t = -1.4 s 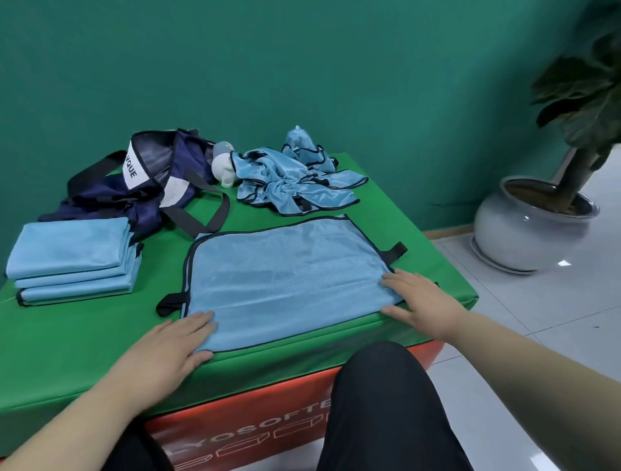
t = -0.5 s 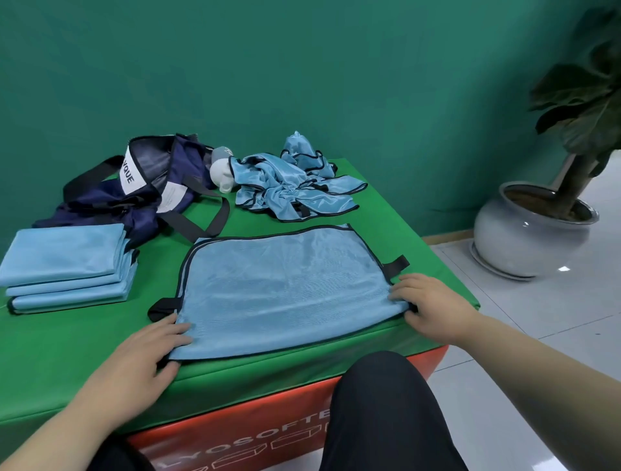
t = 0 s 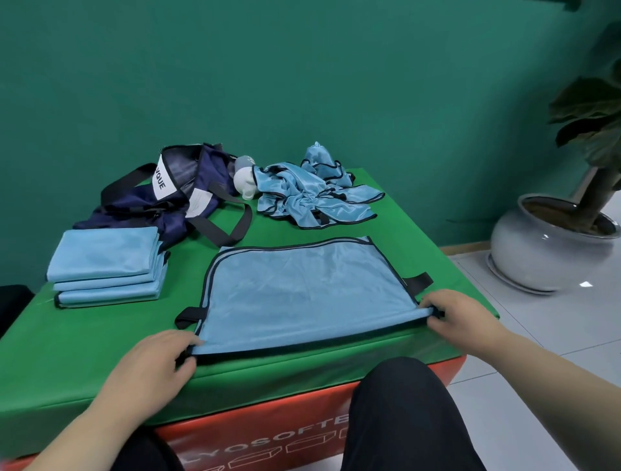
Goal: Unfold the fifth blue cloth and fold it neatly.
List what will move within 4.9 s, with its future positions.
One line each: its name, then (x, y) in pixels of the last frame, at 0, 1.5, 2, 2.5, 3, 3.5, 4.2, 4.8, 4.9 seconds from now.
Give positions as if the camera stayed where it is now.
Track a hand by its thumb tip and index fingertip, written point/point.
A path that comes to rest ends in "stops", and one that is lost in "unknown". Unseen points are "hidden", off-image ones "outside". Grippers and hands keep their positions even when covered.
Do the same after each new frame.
light blue satin cloth with black trim and straps: (303, 296) (297, 289) (295, 293) (282, 294) (270, 285) (257, 287) (221, 310) (242, 297) (240, 298)
left hand: (189, 367)/(202, 348) (242, 299)/(243, 292) (238, 320)/(238, 287) (219, 325)/(221, 287) (192, 306)/(205, 283) (185, 296)/(199, 283) (174, 321)/(206, 275) (221, 297)/(228, 284) (222, 292)/(223, 283)
right hand: (433, 319)/(424, 317) (354, 258)/(354, 248) (355, 272)/(363, 250) (344, 265)/(352, 244) (213, 351)/(210, 319) (209, 342)/(209, 336) (239, 291)/(221, 281) (281, 264)/(269, 259) (282, 265)/(266, 259)

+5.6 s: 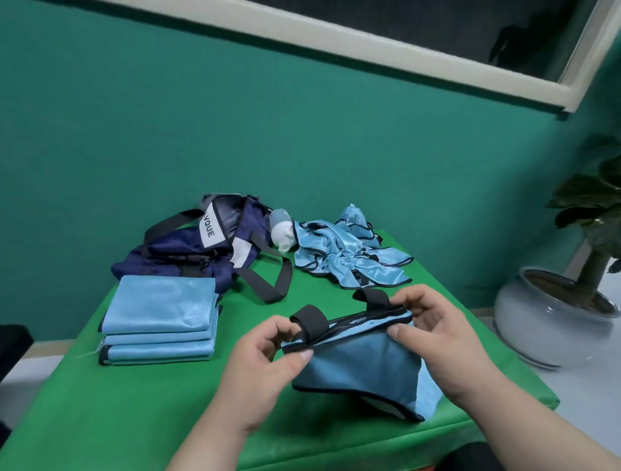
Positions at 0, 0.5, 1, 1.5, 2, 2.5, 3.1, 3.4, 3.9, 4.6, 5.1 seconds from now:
light blue satin cloth with black trim and straps: (364, 364) (577, 448) (444, 403) (335, 330) (324, 332) (341, 358) (349, 383) (347, 383) (356, 383) (350, 378) (340, 376)
left hand: (311, 355)/(307, 335) (370, 290)/(375, 248) (333, 278)/(328, 258) (294, 273)/(292, 266) (290, 276)/(288, 272) (315, 340)/(317, 335) (309, 395)/(311, 372) (299, 390)/(293, 366) (370, 430)/(353, 435) (312, 413)/(307, 383) (291, 344)/(301, 344)
right hand: (385, 330)/(390, 308) (521, 276)/(556, 248) (434, 268)/(453, 246) (347, 268)/(347, 259) (334, 276)/(333, 271) (359, 315)/(360, 306) (387, 388)/(385, 379) (389, 411)/(383, 400) (397, 433)/(394, 421) (394, 427)/(386, 418) (358, 347)/(354, 340)

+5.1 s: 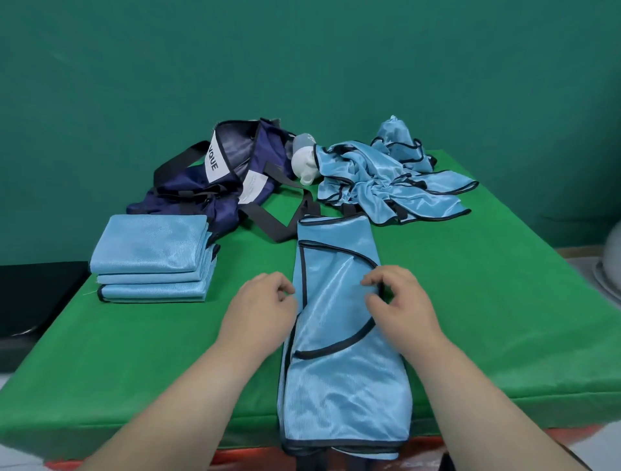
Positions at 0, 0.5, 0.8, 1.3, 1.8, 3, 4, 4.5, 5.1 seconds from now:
left hand: (282, 292)/(295, 292) (300, 282)/(288, 290) (290, 273)/(283, 278) (296, 258)/(293, 264) (307, 276)/(318, 276) (298, 435)/(312, 402) (295, 385)/(294, 400) (310, 410)/(313, 373) (302, 394)/(297, 372)
right hand: (369, 297)/(361, 289) (355, 283)/(349, 279) (353, 285)/(347, 281) (353, 284)/(348, 281) (357, 289)/(350, 284) (400, 447)/(379, 418) (383, 404)/(389, 381) (392, 393)/(401, 384) (389, 387)/(401, 375)

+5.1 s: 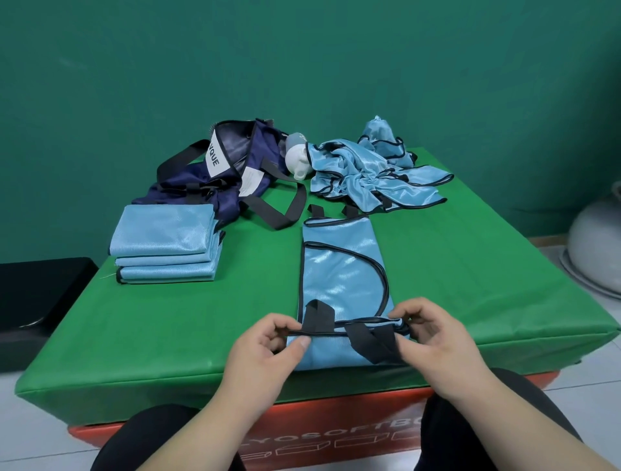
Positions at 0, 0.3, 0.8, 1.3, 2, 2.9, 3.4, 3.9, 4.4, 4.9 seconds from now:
light blue satin cloth with black trim and straps: (343, 294) (345, 305) (347, 311) (346, 284) (343, 264) (342, 270) (337, 294) (334, 289) (337, 292) (337, 295)
left hand: (309, 342)/(304, 327) (307, 349)/(301, 338) (307, 357)/(301, 345) (313, 265)/(308, 252) (311, 228)/(311, 219) (332, 275)/(332, 236) (324, 292)/(324, 260) (333, 353)/(333, 314) (335, 390)/(332, 339) (326, 358)/(326, 322)
right hand: (381, 337)/(390, 320) (388, 346)/(399, 335) (379, 352)/(401, 339) (382, 267)/(385, 256) (363, 222)/(370, 213) (342, 262)/(338, 233) (345, 279)/(331, 255) (360, 329)/(344, 306) (367, 352)/(355, 300) (377, 335)/(371, 323)

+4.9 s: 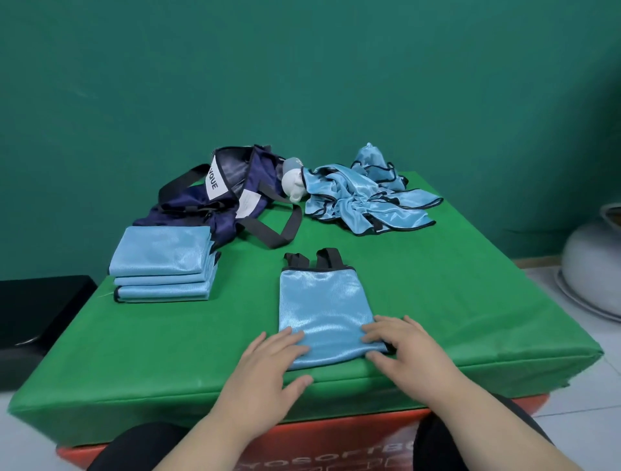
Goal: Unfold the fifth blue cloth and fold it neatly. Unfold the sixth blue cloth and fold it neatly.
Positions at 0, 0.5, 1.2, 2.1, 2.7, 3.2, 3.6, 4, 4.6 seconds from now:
light blue satin cloth with black trim and straps: (325, 316) (329, 319) (326, 324) (333, 329) (269, 355) (175, 354) (165, 348) (141, 349) (141, 349)
left hand: (312, 378)/(314, 342) (304, 359)/(308, 357) (290, 297)/(290, 282) (312, 312)/(314, 283) (239, 348)/(249, 311) (105, 356)/(132, 322) (62, 357)/(86, 317) (159, 355)/(165, 301) (325, 274)/(318, 246)
right hand: (364, 356)/(358, 344) (379, 338)/(377, 332) (346, 284)/(348, 273) (333, 305)/(341, 271) (268, 347)/(280, 297) (139, 360)/(175, 308) (143, 352)/(170, 300) (198, 330)/(227, 290) (359, 257)/(362, 236)

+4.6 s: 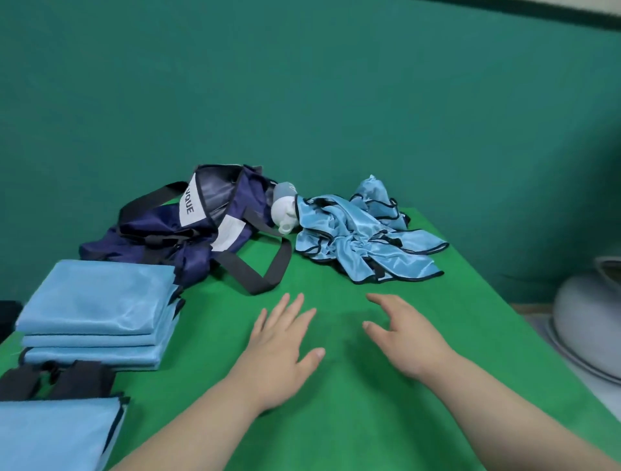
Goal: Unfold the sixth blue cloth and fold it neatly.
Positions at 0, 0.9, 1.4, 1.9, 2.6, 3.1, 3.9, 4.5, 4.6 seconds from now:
light blue satin cloth with black trim and straps: hidden (352, 231) (345, 227) (355, 233) (361, 302) (356, 322) (350, 385) (334, 388) (326, 384)
left hand: (323, 347)/(314, 301) (322, 315)/(319, 300) (317, 313)/(317, 302) (319, 315)/(318, 300) (331, 325)/(327, 314) (323, 364)/(326, 360) outside/(289, 424) (254, 419)/(255, 394) (264, 393)/(257, 356)
right hand: (364, 320)/(367, 290) (380, 254)/(386, 240) (361, 222)/(362, 220) (374, 272)/(373, 270) (374, 357)/(374, 344) (383, 365)/(380, 338) outside/(411, 460) (345, 455)/(333, 432) (325, 436)/(306, 410)

